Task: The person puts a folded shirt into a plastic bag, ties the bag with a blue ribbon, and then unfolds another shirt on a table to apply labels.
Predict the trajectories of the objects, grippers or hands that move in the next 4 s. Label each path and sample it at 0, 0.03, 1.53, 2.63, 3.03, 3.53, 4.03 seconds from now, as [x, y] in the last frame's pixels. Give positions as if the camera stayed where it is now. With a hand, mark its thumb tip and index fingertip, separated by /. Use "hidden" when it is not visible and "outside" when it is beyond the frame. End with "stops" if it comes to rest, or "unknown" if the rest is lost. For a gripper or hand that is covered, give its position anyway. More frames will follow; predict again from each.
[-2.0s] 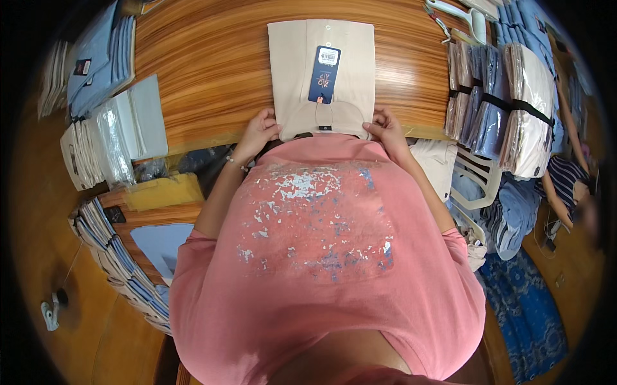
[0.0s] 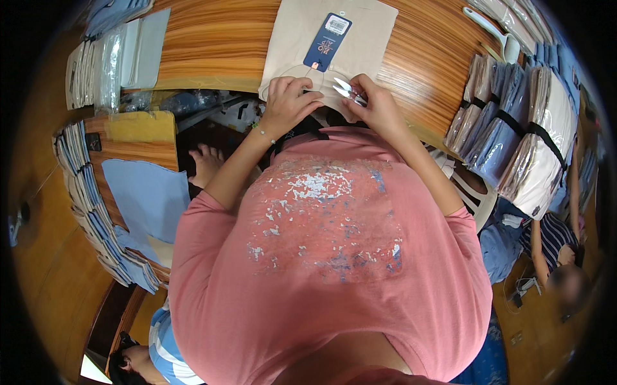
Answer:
small thread snips: [350, 93] [349, 93] [324, 106] [327, 105] [387, 84] [372, 81] [362, 87]
left hand: [319, 105]/[317, 98] [319, 104]/[317, 97] [306, 110]/[307, 104] [302, 113]/[303, 108] [303, 116]/[300, 113] [314, 104]/[316, 98] [314, 101]/[311, 97]
right hand: [346, 100]/[354, 87] [345, 100]/[353, 87] [327, 115]/[333, 101] [330, 113]/[334, 101] [384, 89]/[392, 79] [369, 90]/[375, 80] [360, 97]/[365, 85]

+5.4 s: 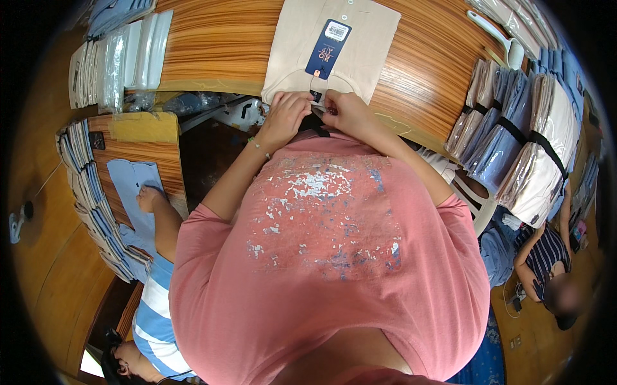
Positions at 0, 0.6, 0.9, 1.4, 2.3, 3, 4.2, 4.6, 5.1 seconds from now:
small thread snips: [324, 109] [455, 37] [465, 35] stops
clear plastic bag: hidden hidden hidden [115, 61] [95, 66] hidden outside outside outside
left hand: [307, 111]/[307, 108] [314, 80]/[316, 62] [295, 64]/[293, 42] [117, 72]/[110, 75] [94, 31]/[81, 32] unknown
right hand: [326, 117]/[330, 107] [430, 35]/[445, 32] [353, 46]/[367, 27] [278, 22]/[277, 8] [211, 57]/[210, 47] outside outside outside outside

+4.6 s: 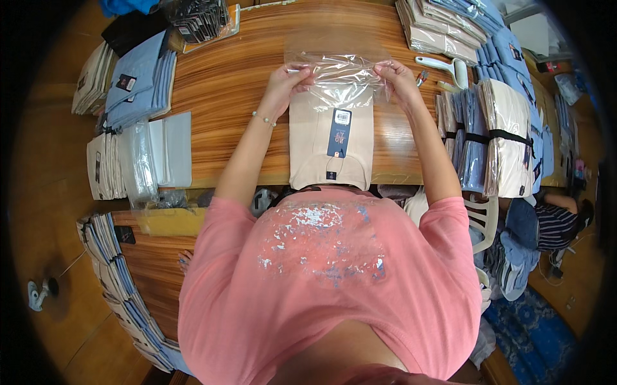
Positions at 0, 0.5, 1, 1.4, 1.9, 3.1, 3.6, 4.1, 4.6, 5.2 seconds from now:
folded beige shirt with navy tag: [332, 138] [332, 138] [332, 138] [332, 138] [332, 138] [333, 133] [326, 117] [335, 72] [332, 68] [333, 73]
clear plastic bag: [339, 77] [330, 55] [315, 59] [340, 55] [337, 62] [331, 71] [325, 110] [334, 79] stops
left hand: [304, 67]/[309, 66] [283, 51]/[280, 49] [322, 90]/[311, 74] [294, 62]/[310, 63] [299, 83]/[303, 80] [302, 111]/[303, 95] [298, 152]/[292, 133] [308, 128]/[303, 102] [344, 129]/[339, 121] [351, 130]/[344, 124]
right hand: [378, 68]/[376, 65] [394, 66]/[396, 63] [336, 70]/[325, 69] [369, 72]/[364, 70] [373, 89]/[372, 80] [370, 110]/[374, 110] [364, 149]/[367, 151] [376, 122]/[378, 123] [342, 136]/[341, 119] [333, 121]/[340, 99]

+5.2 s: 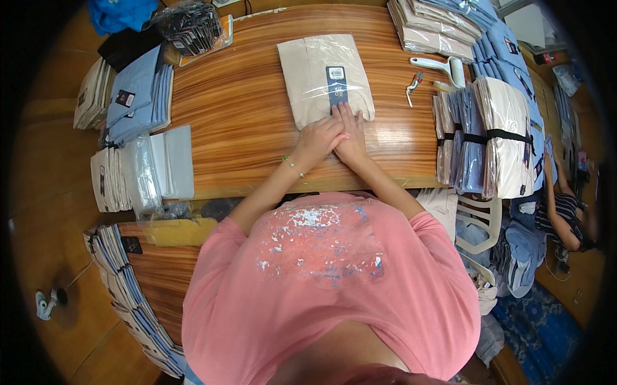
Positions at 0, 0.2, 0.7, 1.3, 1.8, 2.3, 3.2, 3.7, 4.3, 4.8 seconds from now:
folded beige shirt with navy tag: [326, 81] [325, 82] [325, 84] [326, 93] [313, 65] [329, 77] [315, 78] [312, 81] [318, 85] [318, 84]
clear plastic bag: [327, 85] [326, 86] [326, 88] [327, 100] [314, 69] [329, 86] [318, 89] [316, 94] stops
left hand: [347, 137]/[340, 132] [350, 144]/[343, 139] [353, 147]/[346, 143] [353, 143]/[345, 111] [307, 94]/[299, 87] [332, 133]/[329, 128] [320, 147]/[320, 129] [335, 120]/[341, 97] [331, 128]/[341, 104] unknown
right hand: [329, 128]/[335, 106] [325, 114]/[333, 91] [324, 121]/[340, 99] [382, 141]/[383, 131] [356, 95]/[355, 82] [351, 122]/[348, 116] [330, 114]/[322, 97] [313, 151]/[306, 142] [310, 167]/[308, 162] [303, 163]/[303, 158]

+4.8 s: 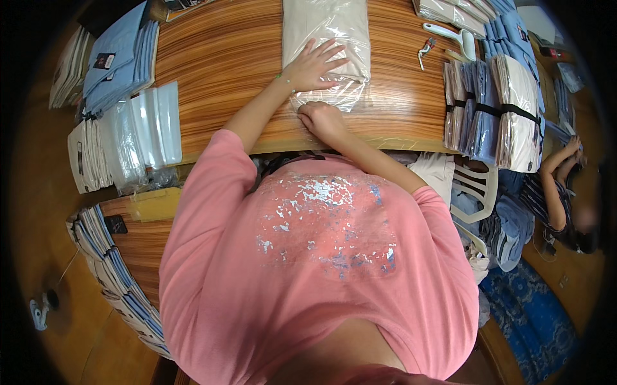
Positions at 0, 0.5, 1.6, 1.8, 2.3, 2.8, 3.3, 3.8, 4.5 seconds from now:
clear plastic bag: [326, 50] [326, 49] [327, 51] [327, 55] [328, 54] [326, 54] [325, 39] [323, 34] [323, 32]
right hand: [306, 119]/[306, 114] [356, 105]/[353, 99] [360, 124]/[358, 118] [363, 135]/[361, 128] [383, 113]/[382, 104] [372, 90]/[368, 83] [371, 58]/[369, 63] [366, 48]/[362, 48] [360, 41]/[364, 47]

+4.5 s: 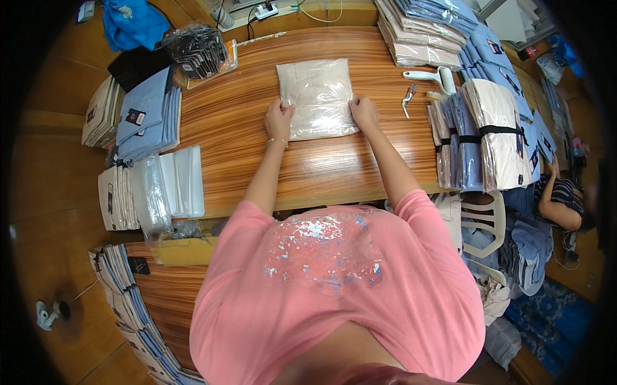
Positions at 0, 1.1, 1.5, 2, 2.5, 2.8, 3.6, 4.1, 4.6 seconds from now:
folded beige shirt with navy tag: [317, 99] [315, 103] [315, 83] [316, 115] [316, 112] [317, 116] [322, 152] [317, 142] [302, 148]
clear plastic bag: [317, 99] [315, 103] [315, 83] [316, 115] [316, 112] [317, 116] [322, 152] [317, 142] [302, 148]
left hand: [291, 105]/[284, 108] [277, 120]/[262, 106] [296, 113]/[291, 100] [290, 72]/[283, 70] [309, 81]/[305, 74] [308, 82]/[306, 75] [266, 144]/[291, 136] [231, 158]/[224, 155] [170, 197]/[170, 194]
right hand: [351, 102]/[355, 107] [361, 115]/[365, 99] [358, 99]/[351, 91] [312, 73]/[316, 61] [311, 81]/[310, 72] [311, 83]/[311, 75] [358, 124]/[345, 129] [343, 113]/[351, 91] [296, 132]/[292, 106]

